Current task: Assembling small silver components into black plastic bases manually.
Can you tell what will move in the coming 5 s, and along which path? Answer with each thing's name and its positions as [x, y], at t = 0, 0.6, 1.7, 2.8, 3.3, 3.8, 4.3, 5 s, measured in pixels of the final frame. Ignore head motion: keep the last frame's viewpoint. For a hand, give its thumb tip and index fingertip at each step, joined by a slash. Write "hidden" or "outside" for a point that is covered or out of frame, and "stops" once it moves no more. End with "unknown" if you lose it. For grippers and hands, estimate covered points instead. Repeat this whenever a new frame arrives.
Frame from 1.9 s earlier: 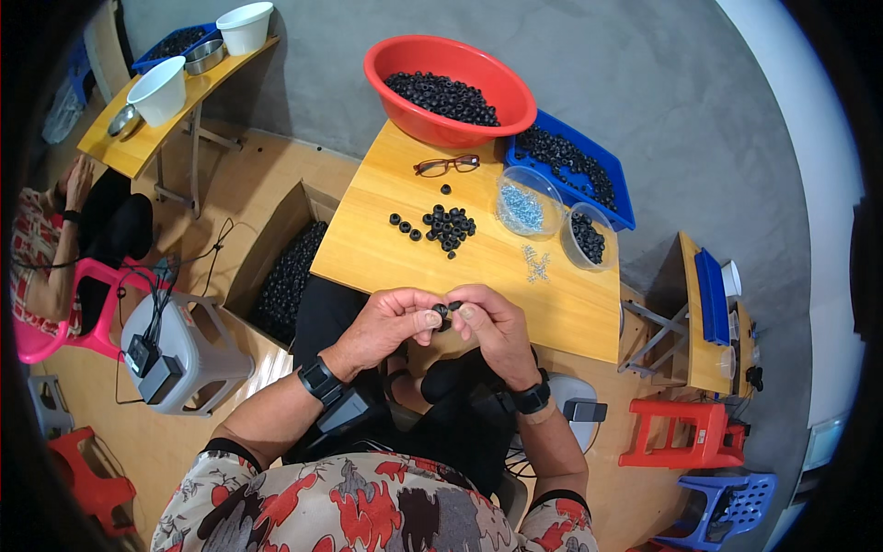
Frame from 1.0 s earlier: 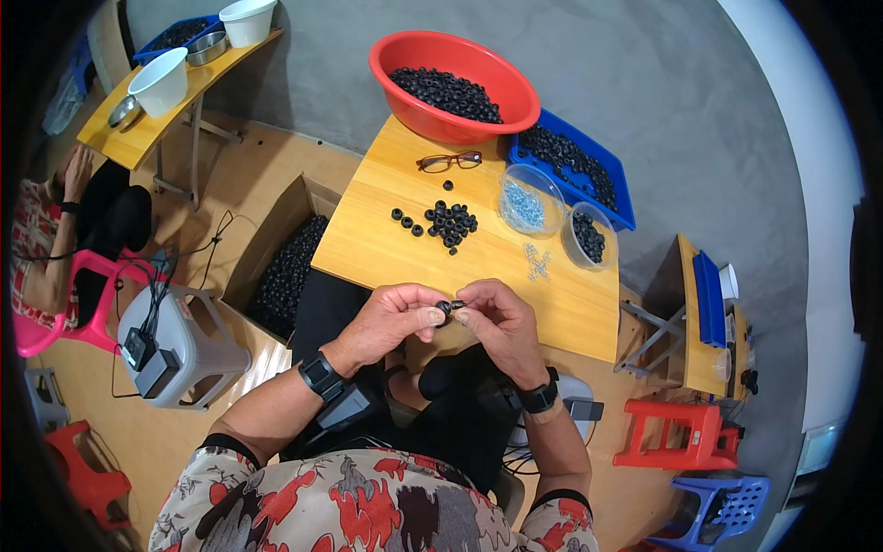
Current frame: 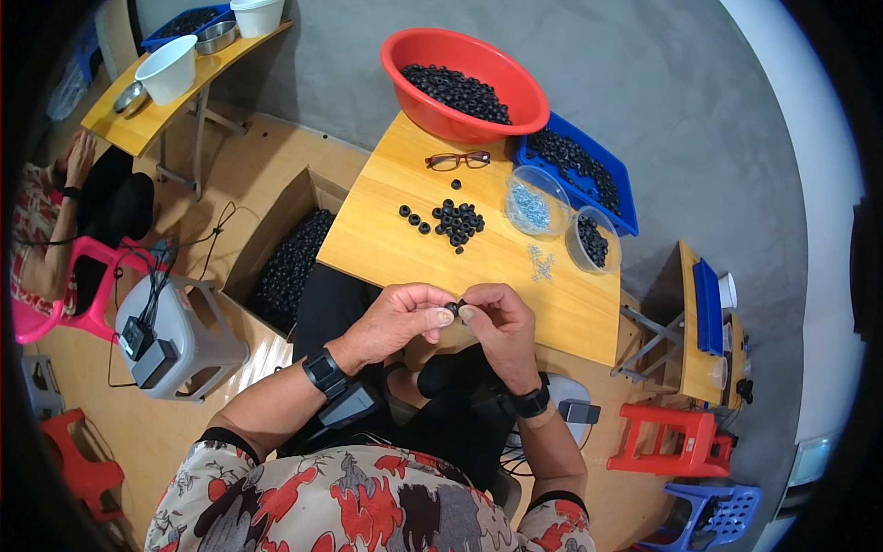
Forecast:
round black plastic base: [451, 309] [452, 308] [452, 307] [459, 322] stops
left hand: [447, 313]/[456, 309] [447, 312]/[456, 309] [444, 297]/[457, 309] [452, 319]/[461, 333] [453, 322]/[462, 333] [453, 324]/[463, 334] [453, 316]/[463, 329] [453, 315]/[457, 335]
right hand: [465, 310]/[468, 299] [467, 310]/[470, 303] [448, 325]/[475, 294] [454, 333]/[477, 324] [455, 336]/[478, 322] [451, 339]/[470, 318] [451, 332]/[467, 308] [449, 335]/[475, 319]

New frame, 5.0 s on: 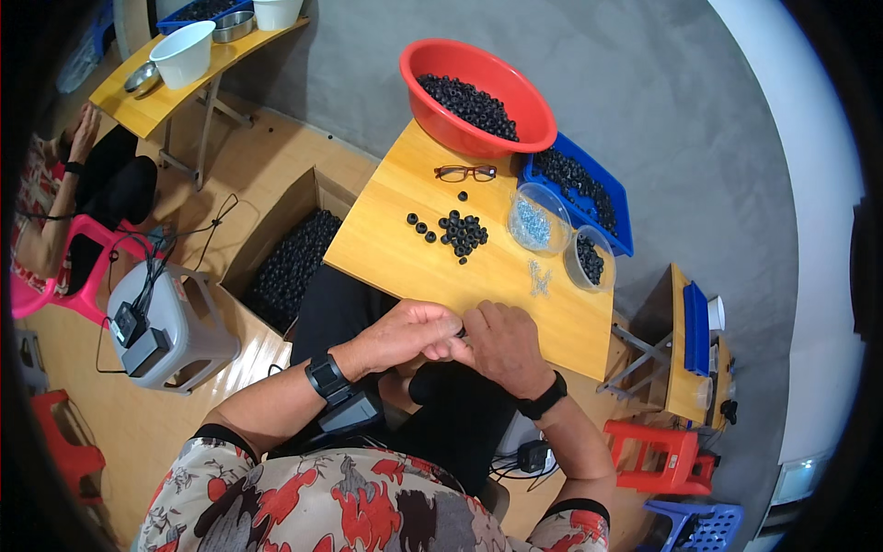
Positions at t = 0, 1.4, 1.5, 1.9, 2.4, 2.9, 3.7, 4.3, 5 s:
round black plastic base: [461, 331] [598, 268] [594, 265] [560, 270] [450, 306] [449, 316] [450, 330] [448, 323] hidden
left hand: [456, 323]/[458, 342] [441, 324]/[446, 331] [439, 325]/[445, 331] [435, 325]/[440, 327] [438, 304]/[450, 312] [439, 308]/[443, 326] [446, 314]/[444, 337] [439, 308]/[443, 334] [437, 315]/[443, 335]
right hand: [450, 342]/[476, 328] [581, 273]/[587, 272] [585, 271]/[590, 268] [552, 279]/[555, 271] [446, 315]/[448, 292] [445, 326]/[454, 310] [444, 345]/[467, 341] [447, 333]/[459, 320] [552, 268]/[558, 259]

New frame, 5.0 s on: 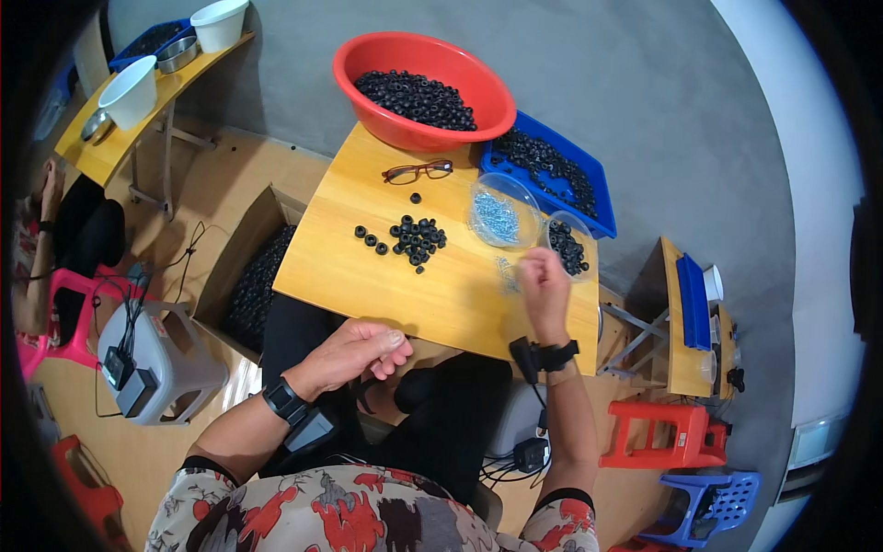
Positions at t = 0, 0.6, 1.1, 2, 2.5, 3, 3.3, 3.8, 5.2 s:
round black plastic base: hidden [421, 258] [425, 295] [410, 340] [406, 339] [408, 340] [407, 337] [407, 329] [408, 337]
small silver spring: hidden hidden hidden hidden hidden [466, 256] [455, 255] [435, 302] [413, 340]
left hand: [396, 332]/[407, 352] [405, 343]/[410, 357] [400, 330]/[409, 326] [401, 340]/[407, 341] [399, 337]/[404, 340] [402, 340]/[407, 340] [401, 338]/[406, 337] [401, 332]/[411, 327] [401, 335]/[413, 332]
right hand: [523, 264]/[529, 254] [418, 267]/[424, 251] [430, 302]/[431, 291] [534, 295]/[535, 283] [508, 307]/[508, 296] [490, 267]/[489, 252] [458, 263]/[458, 255] [446, 305]/[440, 297] [421, 338]/[416, 327]

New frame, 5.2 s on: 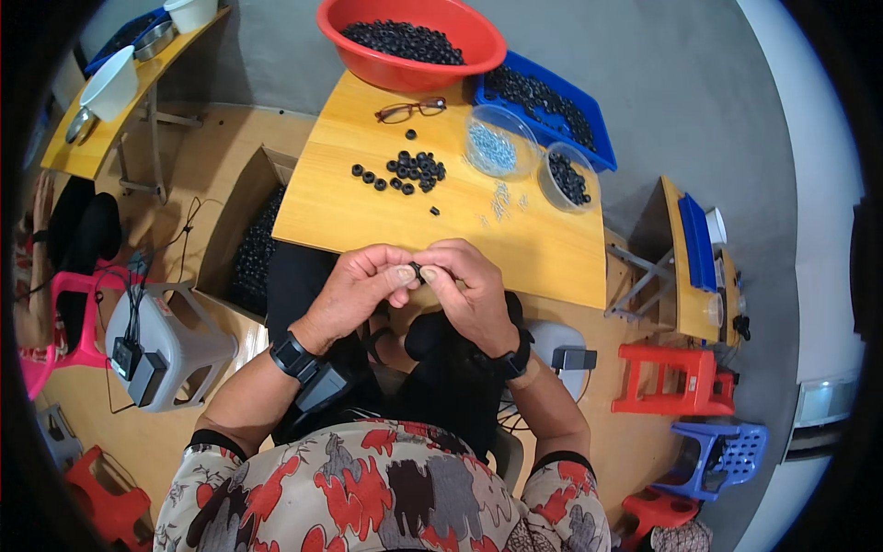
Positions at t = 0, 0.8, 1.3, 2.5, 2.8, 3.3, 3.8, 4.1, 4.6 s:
round black plastic base: [415, 272] [395, 246] [401, 241] [405, 231] [405, 234] [426, 263] [428, 268] [419, 264] [416, 263]
left hand: [408, 270]/[420, 267] [389, 249]/[399, 248] [390, 240]/[402, 247] [393, 227]/[405, 236] [395, 231]/[404, 242] [415, 259]/[424, 269] [417, 265]/[432, 264] [408, 263]/[421, 262] [405, 262]/[416, 260]
right hand: [429, 271]/[423, 259] [405, 246]/[399, 240] unknown

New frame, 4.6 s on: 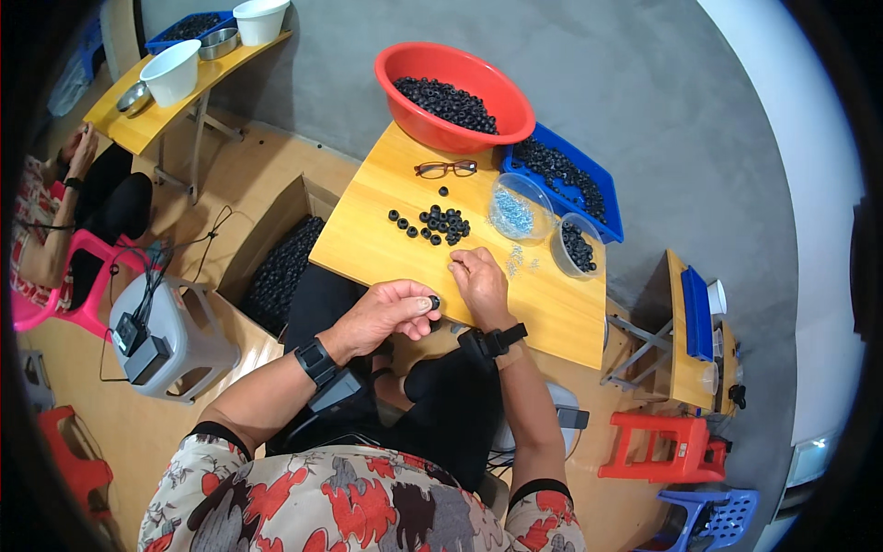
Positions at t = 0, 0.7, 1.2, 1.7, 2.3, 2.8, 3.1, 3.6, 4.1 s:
round black plastic base: [433, 302] [434, 302] [435, 301] [434, 302] [438, 310] [435, 304] [439, 308] [441, 320] [447, 324]
small black plastic insert: [450, 274] [442, 294] [447, 294] [443, 298] [439, 304] hidden hidden hidden hidden
right hand: [454, 267]/[456, 255] [450, 299]/[446, 288] [452, 300]/[449, 290] [448, 306]/[447, 294] [446, 308]/[442, 298] [440, 314]/[450, 290] [428, 325]/[458, 308] [434, 331]/[457, 318] [438, 332]/[464, 325]

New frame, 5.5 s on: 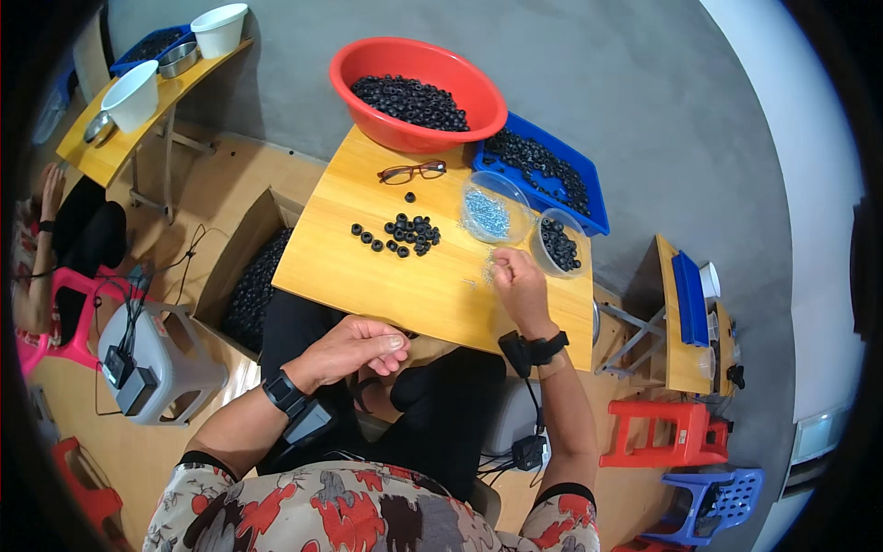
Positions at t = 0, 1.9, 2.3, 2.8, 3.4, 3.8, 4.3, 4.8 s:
small silver spring: hidden hidden hidden hidden [448, 303] [418, 335] [412, 338] hidden
left hand: [398, 339]/[406, 346] [400, 336]/[411, 321] [404, 346]/[410, 339] [400, 339]/[409, 330] [399, 333]/[405, 326] [402, 338]/[412, 326] stops
right hand: [497, 267]/[500, 254] [412, 329]/[409, 328] [421, 340]/[420, 338] [462, 287]/[466, 282] [455, 301]/[455, 300] [424, 336]/[422, 326] [417, 330]/[416, 327] [464, 301]/[466, 297]

